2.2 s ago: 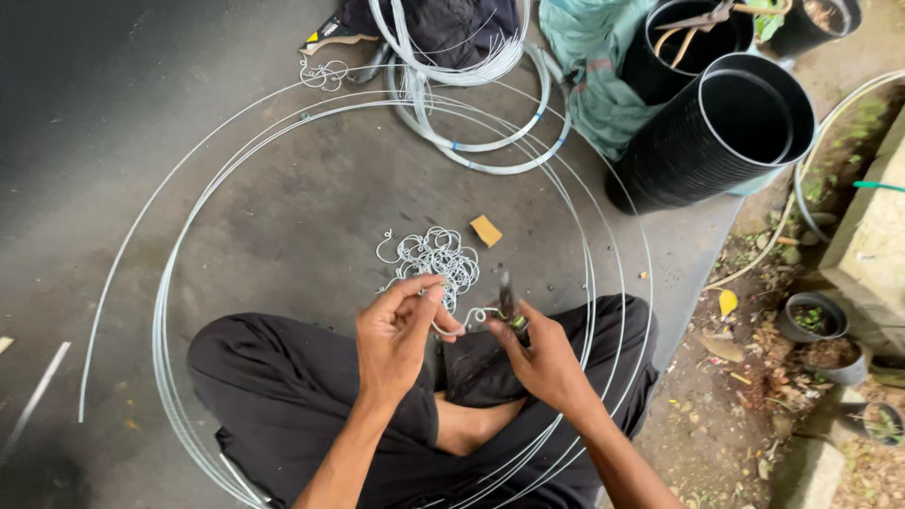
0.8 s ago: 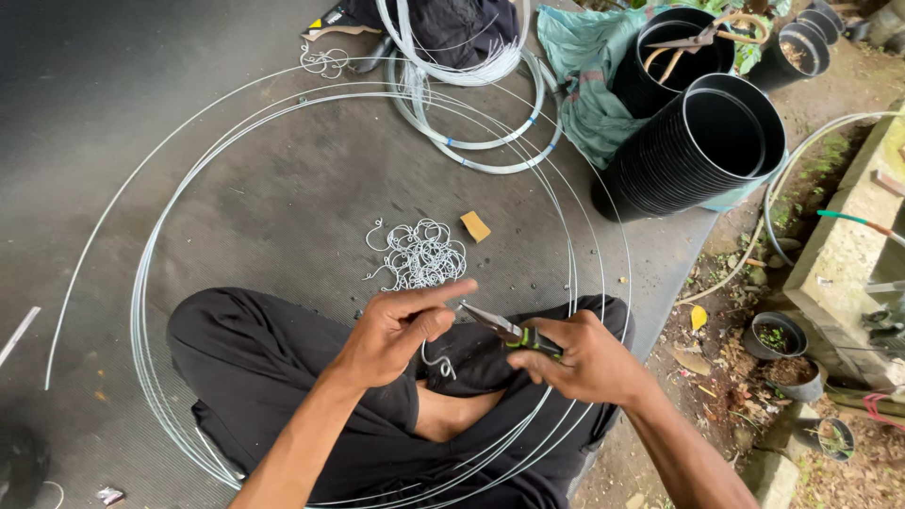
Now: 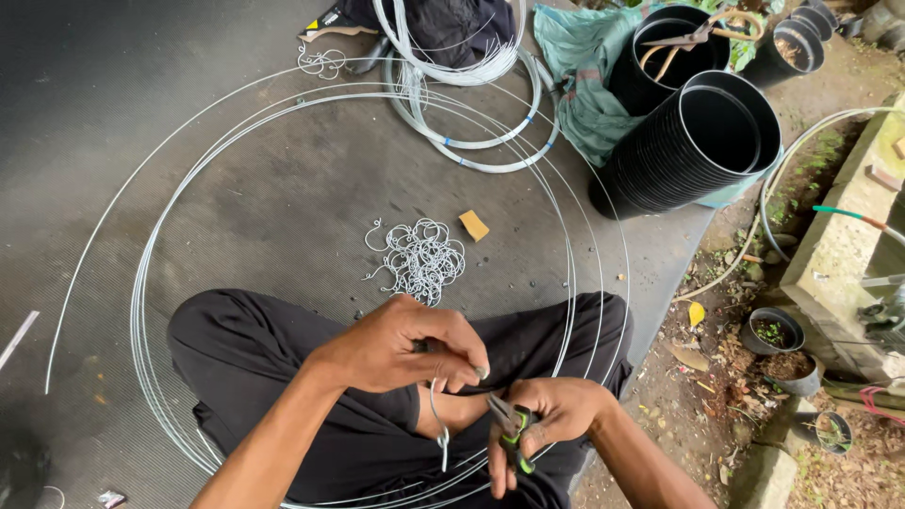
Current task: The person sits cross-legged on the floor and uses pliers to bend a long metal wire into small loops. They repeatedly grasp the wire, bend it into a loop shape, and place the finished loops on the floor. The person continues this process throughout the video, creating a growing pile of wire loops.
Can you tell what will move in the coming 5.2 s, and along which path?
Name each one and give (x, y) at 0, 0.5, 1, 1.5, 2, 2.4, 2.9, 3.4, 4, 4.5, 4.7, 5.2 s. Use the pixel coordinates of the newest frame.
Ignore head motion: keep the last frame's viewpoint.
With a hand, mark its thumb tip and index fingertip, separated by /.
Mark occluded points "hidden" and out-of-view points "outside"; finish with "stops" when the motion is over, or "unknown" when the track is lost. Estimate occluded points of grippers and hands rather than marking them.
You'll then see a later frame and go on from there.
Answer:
green and black needle-nose pliers: (513, 428) (520, 411) (498, 333) (512, 338) (536, 327) (493, 310) (482, 312) (494, 312) (457, 326) (459, 323) (460, 321) (453, 325)
small curved wire hook with looped ends: (434, 399) (436, 403) (452, 301) (494, 285) (504, 282) (448, 286) (431, 295) (451, 289) (426, 274) stops
left hand: (473, 376)/(484, 367) (480, 381)/(492, 372) (458, 303)/(459, 305) (475, 284)/(461, 289) (483, 290)/(470, 307) (449, 275)/(452, 280) (437, 283)/(452, 286) (457, 315)/(482, 295) (411, 266)/(436, 263) (405, 259)/(438, 266) (409, 253)/(444, 267) (413, 251)/(445, 277)
right hand: (532, 455)/(512, 472) (532, 439)/(517, 451) (497, 372)/(497, 371) (495, 346)/(502, 334) (530, 300)/(547, 301) (503, 329)/(508, 302) (469, 331)/(474, 328) (468, 320)/(466, 319) (448, 337)/(451, 333) (447, 328)/(459, 324) (449, 328)/(460, 319) (442, 334)/(456, 338)

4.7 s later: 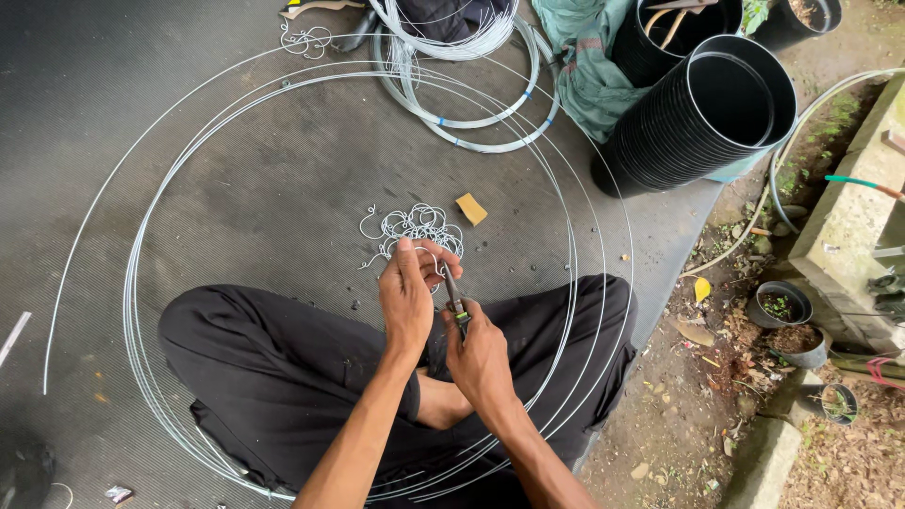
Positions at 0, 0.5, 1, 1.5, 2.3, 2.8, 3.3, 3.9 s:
green and black needle-nose pliers: (458, 308) (451, 312) (442, 320) (444, 322) (500, 321) (498, 323) (491, 326) (483, 387)
small curved wire hook with looped ends: (427, 256) (421, 254) (403, 261) (400, 251) hidden hidden hidden hidden
long metal wire in a wide loose coil: (161, 119) (161, 119) (161, 119) (161, 119) outside outside hidden (296, 170)
left hand: (402, 240)/(440, 253) (406, 238)/(441, 263) (369, 230)/(414, 270) (375, 224)/(411, 255) (92, 276)/(72, 265) (52, 319)/(50, 283) (258, 300)/(290, 274) (447, 330)/(456, 319)
right hand: (446, 315)/(458, 305) (440, 322)/(455, 325) (435, 326)/(453, 321) (438, 336)/(455, 331) (490, 325)/(483, 334) (487, 325)/(482, 335) (489, 330)/(471, 341) (505, 410)/(477, 432)

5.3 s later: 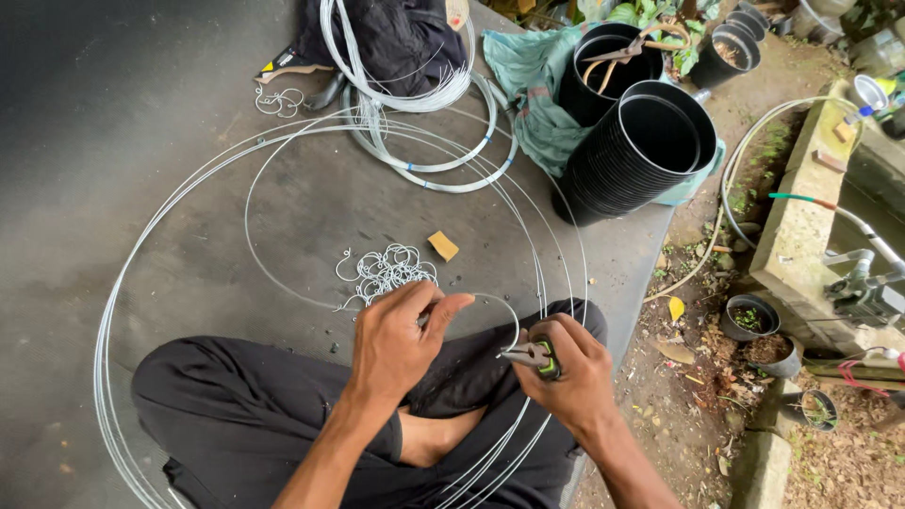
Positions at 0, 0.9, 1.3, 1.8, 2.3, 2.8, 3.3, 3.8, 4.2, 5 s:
green and black needle-nose pliers: (537, 355) (522, 329) (520, 330) (506, 328) (499, 328) (483, 334) (472, 361) (460, 344) (457, 329) (466, 361)
long metal wire in a wide loose coil: (247, 219) (233, 249) (237, 234) (273, 229) (255, 236) (255, 234) (254, 240) (258, 238) (270, 239) (282, 242)
left hand: (468, 299)/(435, 312) (474, 284)/(447, 317) (469, 292)/(453, 326) (464, 299)/(462, 336) (429, 314)/(429, 300) (440, 325)/(437, 313) (431, 336)/(432, 303) (424, 318)/(425, 291) (415, 305)/(418, 280) (389, 339)/(418, 298)
right hand: (518, 343)/(533, 338) (520, 296)/(528, 304) (509, 303)/(526, 305) (499, 302)/(511, 306) (482, 322)/(497, 301) (464, 334)/(476, 315) (455, 410)/(471, 397) (454, 351)/(470, 325) (455, 347)/(474, 317) (518, 425)/(478, 396)

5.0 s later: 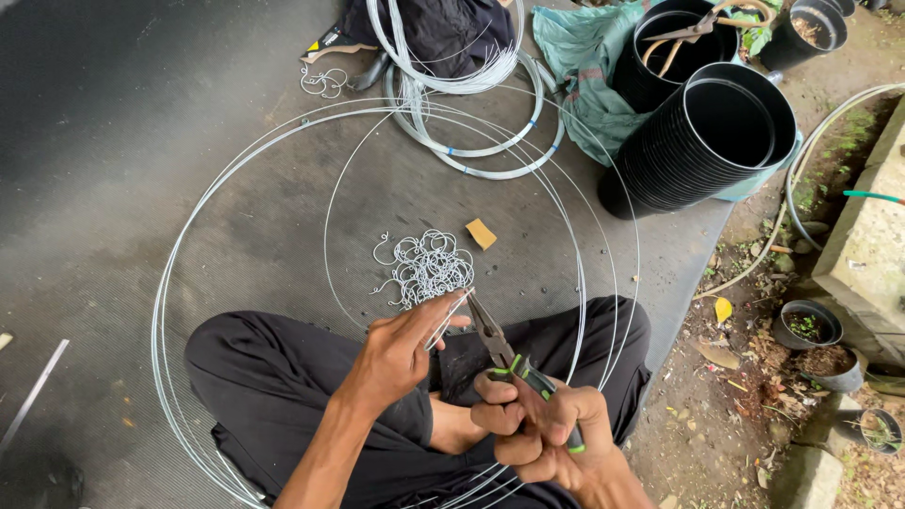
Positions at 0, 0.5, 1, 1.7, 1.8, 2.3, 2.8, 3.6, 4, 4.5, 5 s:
green and black needle-nose pliers: (503, 356) (535, 316) (528, 321) (502, 372) (522, 367) (571, 298) (550, 265) (491, 329) (487, 334) (480, 343) (463, 327)
long metal wire in a wide loose coil: (327, 226) (307, 229) (306, 233) (300, 225) (287, 231) (330, 236) (318, 226) (338, 215) (337, 217) (341, 217) (348, 213)
left hand: (426, 327)/(457, 288) (435, 310)/(475, 253) (450, 306)/(487, 259) (451, 322)/(460, 288) (452, 323)/(457, 294) (452, 313)/(461, 296) (440, 318)/(445, 291) (461, 336)/(464, 298) (457, 340)/(465, 307) (447, 355)/(449, 323) (480, 333)/(471, 272)
right hand: (556, 427)/(514, 393) (542, 334)/(561, 293) (533, 353)/(547, 317) (498, 419)/(482, 392) (503, 379)/(495, 357) (537, 289)/(527, 295) (522, 268)/(500, 278) (497, 338)/(497, 292) (484, 335)/(486, 297) (464, 334)/(483, 314) (468, 343)/(472, 314)

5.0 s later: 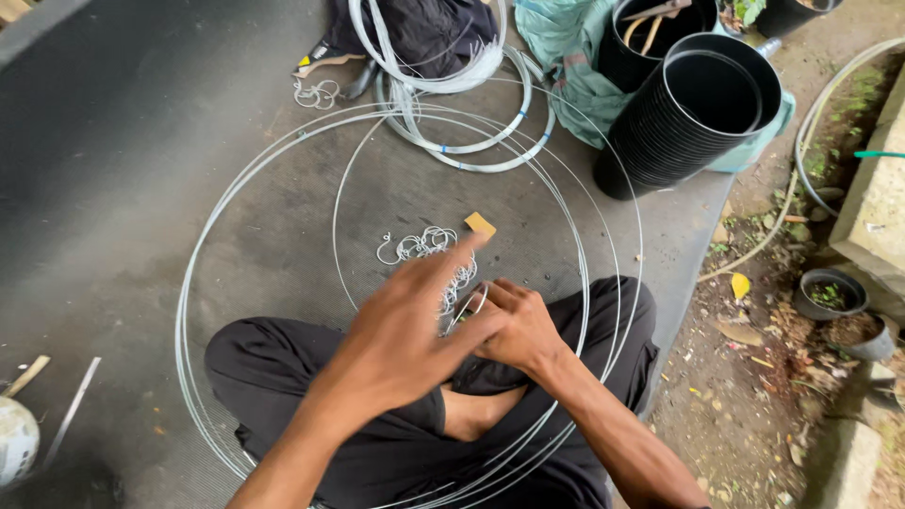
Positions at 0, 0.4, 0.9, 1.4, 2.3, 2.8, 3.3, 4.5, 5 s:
green and black needle-nose pliers: (465, 317) (452, 321) (503, 298) (493, 335) (527, 308) (525, 311) (523, 315) (528, 421) (525, 391)
long metal wire in a wide loose coil: (335, 209) (316, 216) (185, 194) stops
small curved wire hook with looped ends: hidden hidden (408, 286) (457, 343) (476, 352) (475, 362) (464, 350) (442, 413) (468, 356)
left hand: (471, 313)/(460, 257) (438, 269)/(443, 286) (360, 260)/(412, 289) (440, 333)/(452, 317) (465, 310)/(485, 296) (467, 314)/(488, 306) (468, 325)/(476, 311) (473, 387)/(494, 371) (470, 370)/(482, 348)
right hand: (472, 332)/(472, 303) (461, 335)/(453, 299) (474, 312)/(475, 331) (483, 352)/(477, 364) (529, 314)/(535, 277) (530, 315)/(537, 283) (530, 325)/(537, 292) (542, 458)/(535, 478) (524, 427)/(520, 433)

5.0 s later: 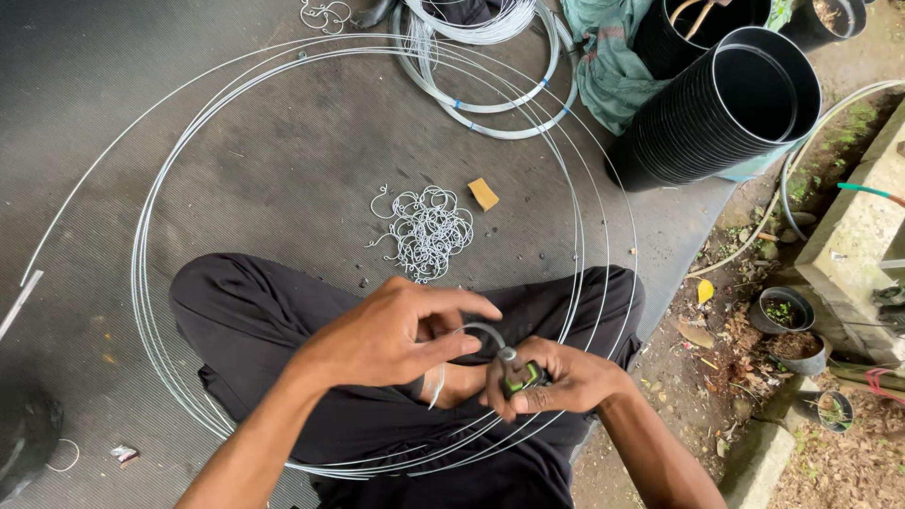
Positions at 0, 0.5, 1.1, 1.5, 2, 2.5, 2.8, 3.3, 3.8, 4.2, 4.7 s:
green and black needle-nose pliers: (516, 373) (496, 332) (503, 301) (481, 303) (483, 303) (485, 308) (473, 323) (469, 331) (470, 343) (471, 349) (499, 317)
small curved wire hook with looped ends: (464, 331) (478, 277) (470, 276) (407, 262) (434, 278) (446, 294) (437, 287) (448, 309) (457, 319) (459, 327) hidden
left hand: (466, 346)/(481, 326) (460, 278)/(440, 293) (457, 279)/(445, 302) (429, 270)/(445, 279) (415, 255)/(457, 280) (422, 263)/(444, 297) (444, 258)/(449, 281) (462, 279)/(463, 304) (473, 292)/(473, 314) (472, 298)/(473, 321) (402, 232)/(390, 223)
right hand: (512, 410)/(504, 414) (477, 347)/(493, 338) (507, 296)/(518, 288) (464, 312)/(465, 312) (454, 311)/(452, 315) (462, 313)/(456, 320) (452, 334)/(442, 336) (452, 346)/(448, 329) (444, 358)/(443, 348) (441, 365)/(441, 355) (487, 316)/(477, 332)

